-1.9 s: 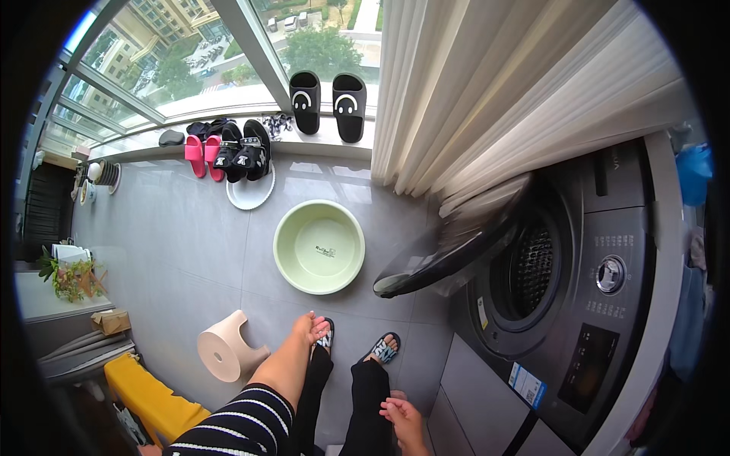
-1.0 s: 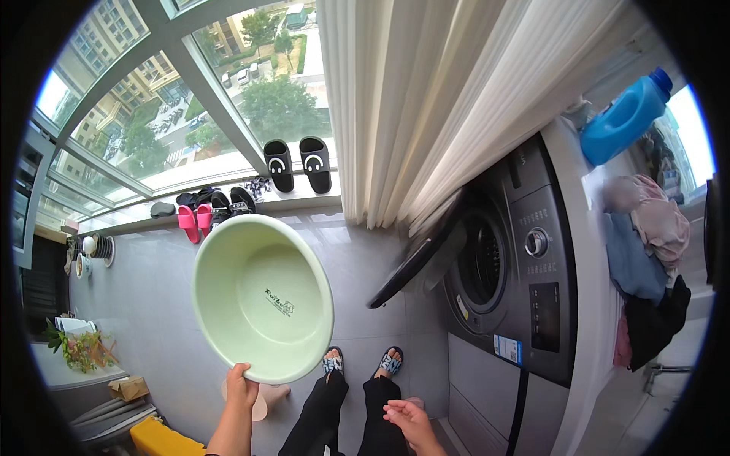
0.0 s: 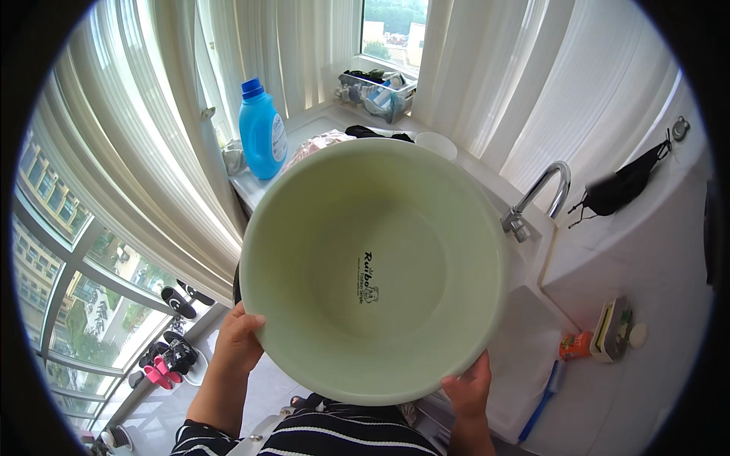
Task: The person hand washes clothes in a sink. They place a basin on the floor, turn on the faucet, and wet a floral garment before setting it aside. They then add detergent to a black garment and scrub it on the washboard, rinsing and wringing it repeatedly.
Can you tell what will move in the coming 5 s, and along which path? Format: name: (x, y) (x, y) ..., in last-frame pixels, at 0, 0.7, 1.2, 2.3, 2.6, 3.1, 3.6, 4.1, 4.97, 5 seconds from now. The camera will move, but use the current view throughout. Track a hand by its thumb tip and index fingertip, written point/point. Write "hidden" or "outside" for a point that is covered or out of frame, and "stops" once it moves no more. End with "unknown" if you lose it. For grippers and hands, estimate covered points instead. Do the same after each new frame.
light green plastic basin: (374, 271) (166, 287) (201, 281) (220, 346) (238, 344) (269, 334) (289, 354) (284, 348) (335, 334) (335, 334)
round washing machine door: (267, 298) (267, 298) (267, 298) (267, 298) (267, 298) (298, 283) (304, 283) (304, 283) hidden hidden
pink and white floral garment: (319, 144) (319, 144) (334, 149) (447, 313) (452, 313) (437, 314) (402, 309) (421, 305) (453, 298) (463, 294)
left hand: (254, 318)/(264, 299) (153, 366)/(159, 350) (161, 352)/(167, 338) (222, 384)/(225, 382) (235, 383)/(238, 382) (260, 376)/(263, 374) (280, 374)/(280, 376) (283, 365)/(285, 372) (423, 310)/(428, 274) (432, 307)/(436, 273)
right hand: (444, 376)/(463, 333) (312, 206)/(306, 159) (355, 158)/(367, 140) (445, 330)/(459, 320) (449, 331)/(463, 321) (432, 326)/(444, 317) (400, 321)/(407, 311) (427, 335)/(437, 326) (472, 306)/(474, 298) (483, 300)/(482, 291)

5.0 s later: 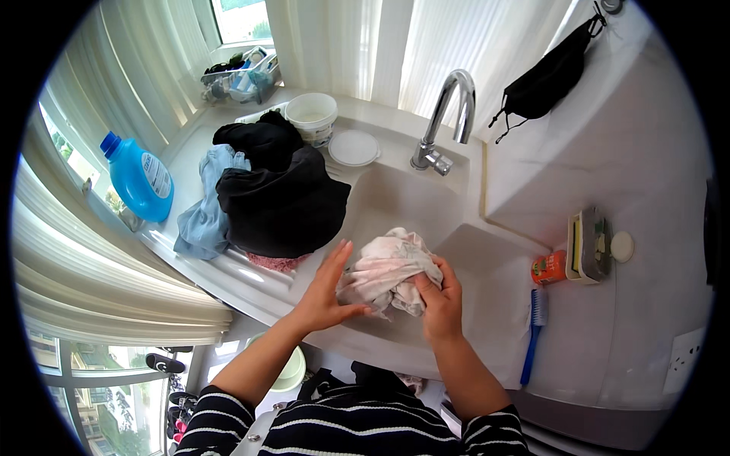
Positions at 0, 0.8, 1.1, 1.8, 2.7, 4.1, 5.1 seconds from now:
pink and white floral garment: (390, 271) (309, 245) (306, 247) (321, 253) (386, 279) (384, 276) (370, 275)
large charcoal black garment: (283, 205) (283, 205) (283, 205) (283, 205) (283, 205) (198, 185) (197, 163)
light blue denim garment: (206, 207) (206, 207) (206, 207) (206, 207) (206, 207) (197, 144) (176, 210)
pink towel: (274, 261) (274, 261) (274, 261) (274, 261) (274, 261) (235, 228) (234, 195)
left hand: (362, 296)/(353, 256) (270, 261)/(277, 226) (267, 263)/(272, 233) (290, 275)/(287, 246) (359, 247)/(337, 210) (246, 178)/(221, 174) (337, 271)/(340, 233)
right hand: (415, 273)/(412, 260) (451, 175)/(459, 160) (383, 252)/(388, 247) (387, 265)/(386, 259) (404, 276)/(415, 265) (393, 288)/(393, 274) (385, 288)/(381, 284)

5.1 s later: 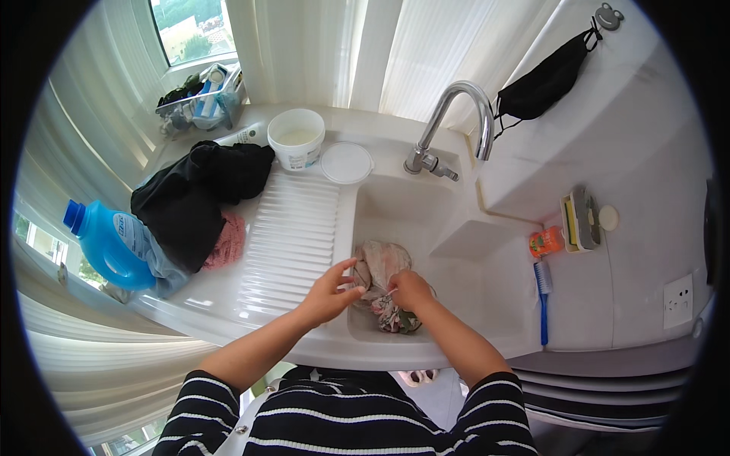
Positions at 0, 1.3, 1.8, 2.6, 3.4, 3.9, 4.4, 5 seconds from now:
pink and white floral garment: (384, 285) (416, 292) (396, 290) (403, 291) (405, 302) (405, 302) (405, 302) (403, 292)
white detergent tub: (297, 139) (297, 139) (297, 139) (297, 139) (295, 136) (329, 192) (393, 278) (330, 266)
left hand: (360, 292)/(349, 253) (387, 262)/(368, 251) (383, 256)/(370, 250) (382, 252)/(375, 252) (286, 144)/(280, 152) (312, 211)/(302, 201) (363, 278)/(353, 263) (296, 272)/(289, 259)
right hand: (399, 293)/(394, 289) (406, 298)/(416, 271) (406, 291)/(418, 262) (400, 302)/(396, 293) (349, 155)/(351, 154) (319, 220)/(320, 218) (367, 294)/(362, 289) (433, 269)/(429, 262)

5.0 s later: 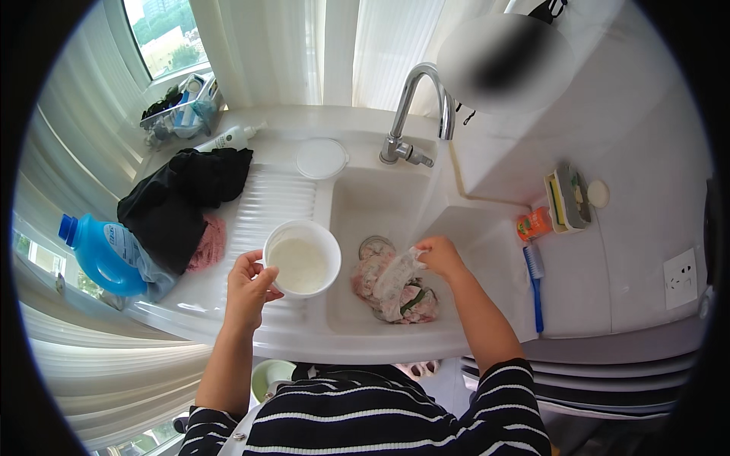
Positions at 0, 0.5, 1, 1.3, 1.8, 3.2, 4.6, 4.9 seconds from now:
pink and white floral garment: (395, 286) (393, 293) (391, 292) (391, 289) (392, 289) (403, 284) (384, 303) (383, 293)
white detergent tub: (301, 259) (288, 174) (285, 113) (289, 105) stops
left hand: (273, 267)/(268, 255) (264, 185)/(260, 181) (272, 116)/(267, 120) (274, 104)/(271, 112) (318, 177)/(321, 166) (366, 229)/(359, 220) (361, 249)/(353, 237) (237, 246)/(230, 229)
right hand: (417, 260)/(414, 253) (403, 280)/(401, 264) (387, 309)/(379, 294) (382, 307)/(376, 294) (381, 308)/(376, 294) (407, 271)/(401, 257) (402, 300)/(388, 288) (383, 316)/(377, 296)

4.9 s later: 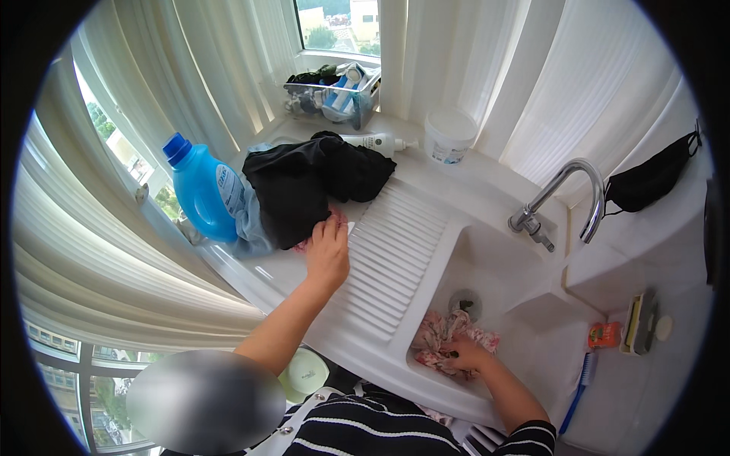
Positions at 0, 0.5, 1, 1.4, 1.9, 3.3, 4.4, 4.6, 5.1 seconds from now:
large charcoal black garment: (286, 192) (286, 192) (286, 192) (286, 192) (351, 215) (521, 345) stops
small black garment: (357, 169) (357, 169) (357, 169) (357, 169) (357, 169) (357, 169) (471, 282) (466, 298) (465, 296)
light blue denim garment: (251, 226) (251, 226) (251, 226) (251, 226) (251, 226) (251, 226) (251, 226) (251, 226) (279, 189)
pink towel: (323, 228) (349, 205) (449, 202) (499, 181) (504, 188) stops
left hand: (348, 247)/(349, 228) (344, 204)/(345, 196) (419, 210)/(410, 184) (346, 234)/(336, 206) (371, 267)/(377, 241) (482, 369)/(480, 349) (446, 297)/(451, 242) (340, 215)/(332, 175) (254, 188)/(254, 163)
right hand: (442, 364)/(445, 343) (440, 339)/(446, 322) (466, 211)/(471, 204) (496, 190)/(520, 174) (386, 269)/(409, 221) (532, 357)/(555, 338) (461, 292)/(493, 270) (457, 320)/(484, 296) (454, 316)/(466, 296)

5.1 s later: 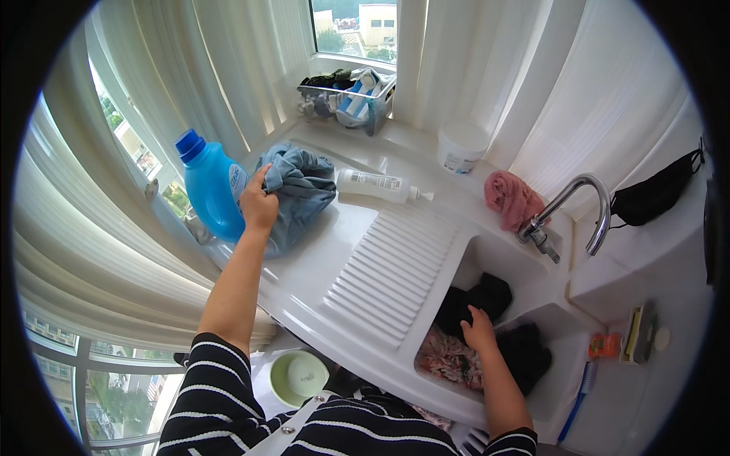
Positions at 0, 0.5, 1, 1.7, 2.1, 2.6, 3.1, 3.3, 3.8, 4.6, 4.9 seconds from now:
left hand: (267, 190)/(269, 164) (373, 216)/(373, 177) (444, 311)/(443, 273) (443, 307)/(444, 271) (441, 306)/(443, 271) (439, 306)/(445, 273) (451, 280)/(450, 291) (462, 274)/(475, 288) (464, 275)/(460, 287) (471, 284)/(461, 285) (453, 283)/(444, 292)
right hand: (459, 324)/(471, 305) (452, 326)/(471, 296) (485, 289)/(506, 283) (461, 328)/(463, 321) (554, 269)/(557, 260) (438, 337)/(450, 306) (462, 301)/(474, 293) (458, 306)/(466, 302) (476, 286)/(494, 283) (490, 287)/(498, 288) (462, 291)/(476, 288)

